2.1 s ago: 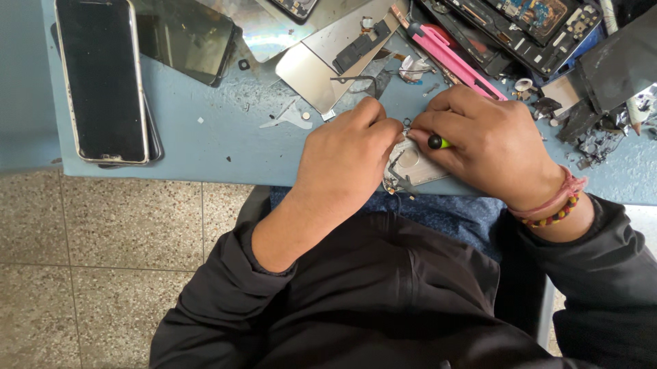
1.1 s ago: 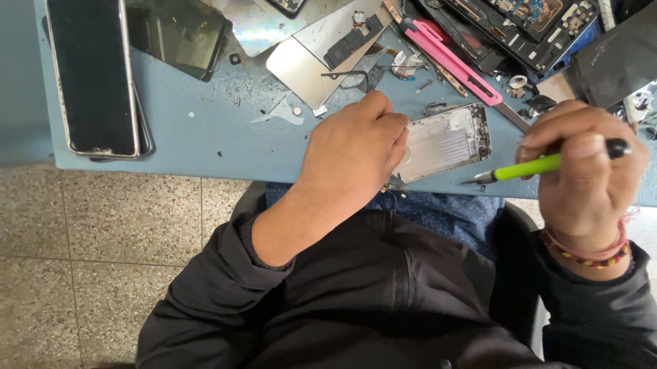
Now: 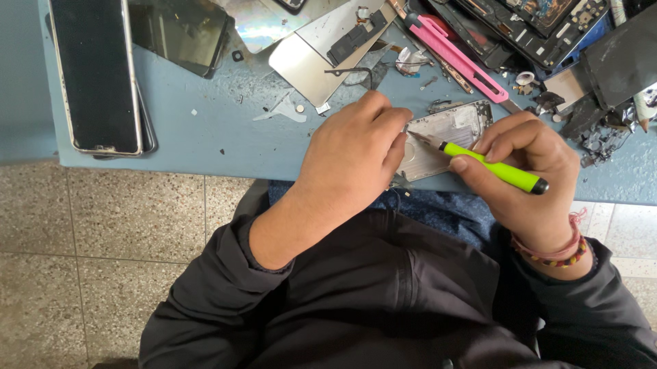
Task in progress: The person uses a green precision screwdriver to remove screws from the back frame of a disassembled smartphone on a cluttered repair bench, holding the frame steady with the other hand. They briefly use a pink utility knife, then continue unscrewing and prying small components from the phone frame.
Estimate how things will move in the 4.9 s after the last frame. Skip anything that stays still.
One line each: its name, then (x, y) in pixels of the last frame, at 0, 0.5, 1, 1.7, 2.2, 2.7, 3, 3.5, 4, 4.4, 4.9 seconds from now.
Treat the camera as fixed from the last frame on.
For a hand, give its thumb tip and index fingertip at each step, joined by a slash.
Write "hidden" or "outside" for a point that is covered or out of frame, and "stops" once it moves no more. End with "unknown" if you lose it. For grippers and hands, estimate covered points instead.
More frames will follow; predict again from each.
green precision screwdriver: (480, 162) (480, 162) (485, 165) (481, 165) (471, 169) (477, 167) (479, 167) (486, 170) (507, 170) (570, 191) (486, 181)
left hand: (402, 139)/(403, 120) (405, 133)/(403, 127) (406, 135)/(400, 128) (400, 139)/(403, 125) (401, 137)/(402, 125) (406, 131)/(398, 128) (405, 133)/(399, 125) (397, 140)/(403, 116) (393, 136)/(403, 114) (378, 137)/(395, 112) (384, 126)/(391, 119)
right hand: (461, 162)/(492, 164) (459, 164)/(489, 163) (464, 164)/(494, 159) (459, 166)/(487, 164) (448, 168)/(477, 168) (452, 167)/(482, 167) (458, 166)/(485, 166) (464, 168)/(493, 168) (486, 164)/(511, 162) (578, 162)/(570, 156) (450, 175)/(459, 162)

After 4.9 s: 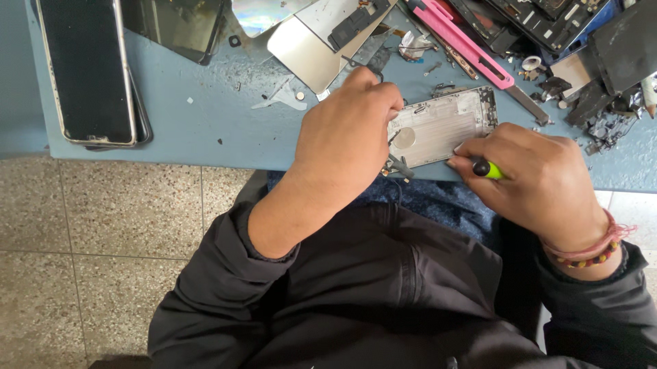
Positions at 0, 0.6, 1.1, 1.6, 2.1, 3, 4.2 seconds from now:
green precision screwdriver: (491, 170) (481, 174) (487, 171) (474, 150) (452, 139) (458, 149) (450, 182)
left hand: (386, 115)/(393, 108) (385, 114)/(392, 105) (393, 107)/(389, 94) (389, 108)/(390, 100) (391, 110)/(388, 99) (377, 134)/(393, 118) (363, 156)/(368, 140)
right hand: (453, 165)/(463, 151) (455, 173)/(461, 161) (484, 176)/(471, 159) (455, 149)/(448, 128) (445, 146)/(433, 132) (448, 157)/(431, 133) (423, 151)/(426, 149)

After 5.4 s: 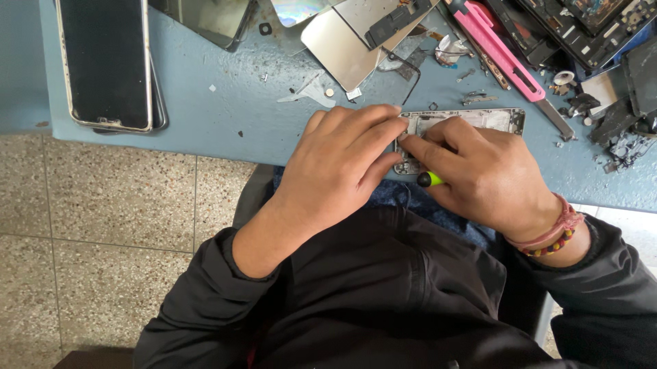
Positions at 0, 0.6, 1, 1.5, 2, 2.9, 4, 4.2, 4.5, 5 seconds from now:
green precision screwdriver: (433, 178) (442, 176) (437, 177) (458, 169) (455, 167) (458, 169) (624, 191) (597, 204) (596, 236) (448, 192)
left hand: (397, 159)/(402, 122) (398, 162)/(399, 135) (398, 161)/(399, 138) (405, 169)/(401, 131) (412, 180)/(410, 118) (415, 173)/(410, 116) (415, 175)/(421, 118) (413, 176)/(419, 122) (405, 187)/(414, 127) (393, 185)/(397, 133)
right hand: (433, 174)/(405, 139) (437, 172)/(406, 136) (437, 175)/(403, 137) (455, 171)/(431, 127) (447, 167)/(428, 121) (448, 163)/(431, 122) outside/(622, 171) outside/(604, 181) (532, 196)/(532, 184) (419, 193)/(414, 148)

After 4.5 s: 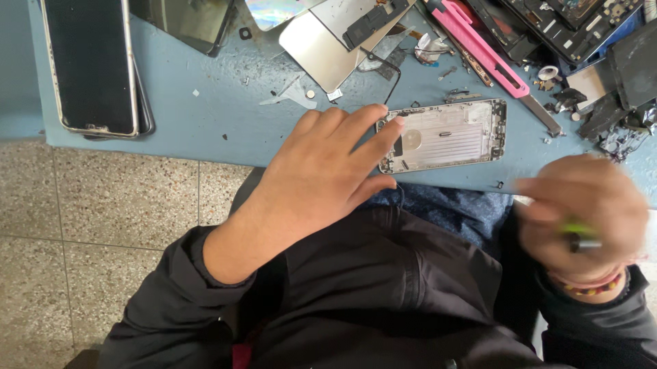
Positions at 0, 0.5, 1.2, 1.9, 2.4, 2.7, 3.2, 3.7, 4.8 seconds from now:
green precision screwdriver: (578, 234) (434, 191) (413, 188) (472, 182) (543, 182) (586, 181) (477, 184) (477, 180) (476, 175)
left hand: (389, 186)/(394, 126) (379, 185)/(380, 132) (384, 178)/(392, 104) (381, 180)/(385, 131) (392, 182)/(386, 134) (407, 183)/(398, 139) (405, 176)/(392, 140) stops
right hand: (514, 193)/(515, 182) (405, 192)/(398, 147) (398, 188)/(386, 133) (436, 183)/(439, 129) unknown

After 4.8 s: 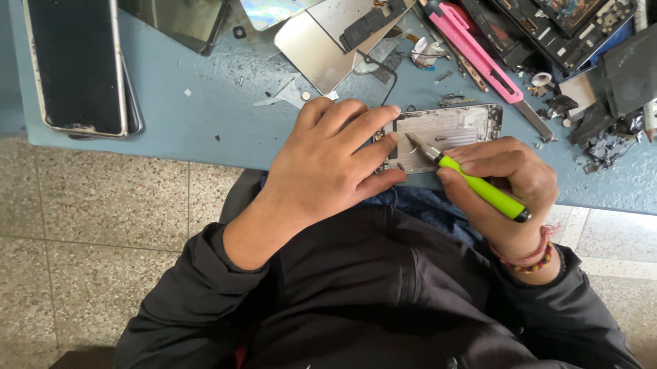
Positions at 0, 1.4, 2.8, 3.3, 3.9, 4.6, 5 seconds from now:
green precision screwdriver: (470, 179) (478, 187) (454, 217) stops
left hand: (400, 177)/(386, 143) (403, 178)/(388, 142) (413, 195)/(391, 150) stops
right hand: (445, 173)/(469, 172) (452, 183)/(474, 180) (430, 202)/(452, 212) stops

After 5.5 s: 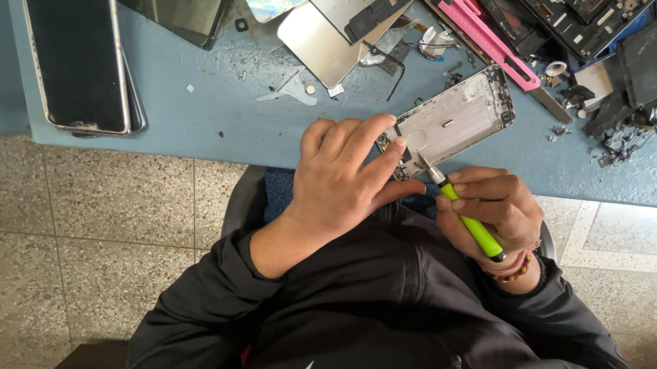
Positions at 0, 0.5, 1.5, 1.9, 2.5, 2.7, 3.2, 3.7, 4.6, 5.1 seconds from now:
green precision screwdriver: (463, 210) (462, 210) (464, 212) (466, 207) (464, 204) (466, 200) (460, 197) (456, 199) (457, 195) (478, 202)
right hand: (442, 192)/(463, 205) (440, 194)/(462, 206) (443, 194)/(462, 206) (444, 192)/(466, 202) (440, 192)/(463, 201) (440, 191)/(463, 198) (434, 188)/(457, 194) (433, 188)/(454, 193) (433, 186)/(454, 193) (455, 187)/(473, 192)

